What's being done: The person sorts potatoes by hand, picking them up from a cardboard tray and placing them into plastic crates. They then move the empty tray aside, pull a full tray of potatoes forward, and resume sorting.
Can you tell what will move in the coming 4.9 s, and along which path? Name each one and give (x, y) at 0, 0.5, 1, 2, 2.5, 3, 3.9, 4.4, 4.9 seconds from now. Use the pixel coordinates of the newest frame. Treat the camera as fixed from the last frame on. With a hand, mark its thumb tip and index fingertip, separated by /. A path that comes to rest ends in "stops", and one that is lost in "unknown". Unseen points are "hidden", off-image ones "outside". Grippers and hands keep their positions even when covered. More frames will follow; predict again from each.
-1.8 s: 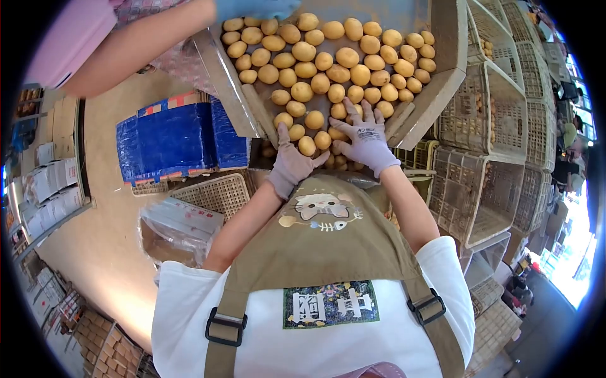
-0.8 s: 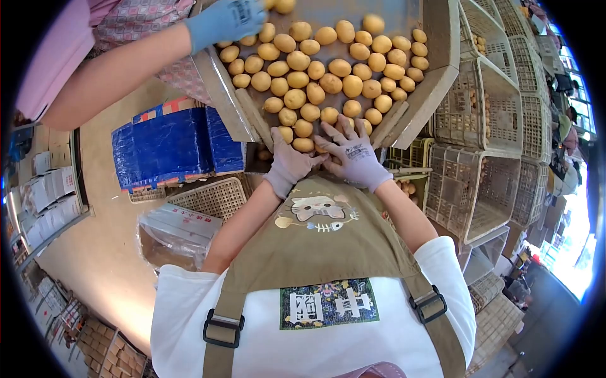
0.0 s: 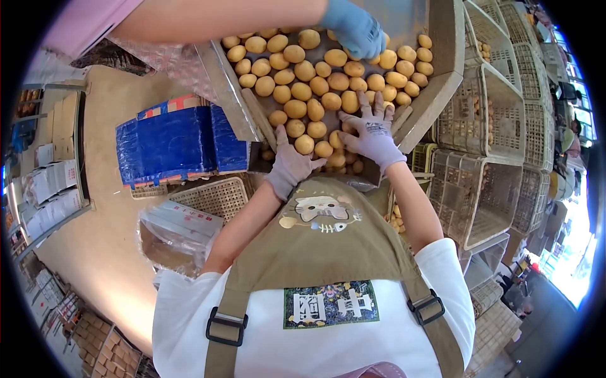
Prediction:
large yellow potato: hidden hidden hidden (368, 85) (385, 100) (425, 164) hidden hidden hidden
left hand: (284, 123)/(309, 121) (293, 126)/(312, 125) (279, 121)/(310, 122) (285, 118)/(314, 114) (286, 119)/(316, 113) (286, 122)/(318, 114) (298, 140)/(299, 137) (300, 128)/(318, 129) (282, 119)/(315, 121)
right hand: (343, 137)/(342, 115) (334, 125)/(332, 104) (345, 134)/(343, 110) (361, 93)/(369, 75) (395, 103)/(383, 80) (410, 165)/(429, 144) (339, 118)/(344, 97) (316, 130)/(309, 108) (336, 118)/(346, 93)

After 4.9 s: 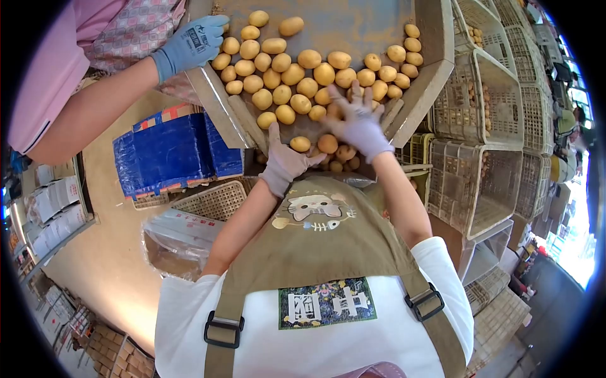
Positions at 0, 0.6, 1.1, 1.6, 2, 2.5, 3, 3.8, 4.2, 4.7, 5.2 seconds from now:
oval yellow potato: hidden hidden (356, 83) (356, 83) (356, 83) (351, 92) (347, 100) hidden hidden hidden hidden
oblong yellow potato: hidden hidden hidden hidden hidden hidden hidden hidden (365, 61) (360, 75) (354, 91)
left hand: (271, 122)/(306, 122) (282, 129)/(304, 127) (267, 125)/(309, 117) (274, 121)/(305, 117) (297, 135)/(305, 132) (267, 126)/(304, 123) (271, 127)/(307, 123) stops
right hand: (326, 118)/(333, 91) (313, 112)/(312, 101) (328, 146)/(317, 117) (328, 152)/(316, 123) (337, 123)/(332, 102) (327, 88)/(331, 72) (345, 109)/(344, 81) (330, 127)/(331, 93) (333, 145)/(334, 108) (322, 77)/(327, 65) (354, 102)/(354, 79)

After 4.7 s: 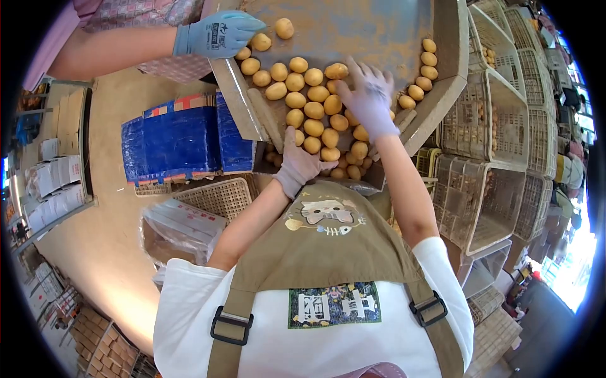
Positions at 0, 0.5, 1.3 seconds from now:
oblong yellow potato: (378, 82) (372, 97) (362, 113)
right hand: (342, 81)/(348, 69) (372, 106)/(373, 85) (377, 113)/(369, 106)

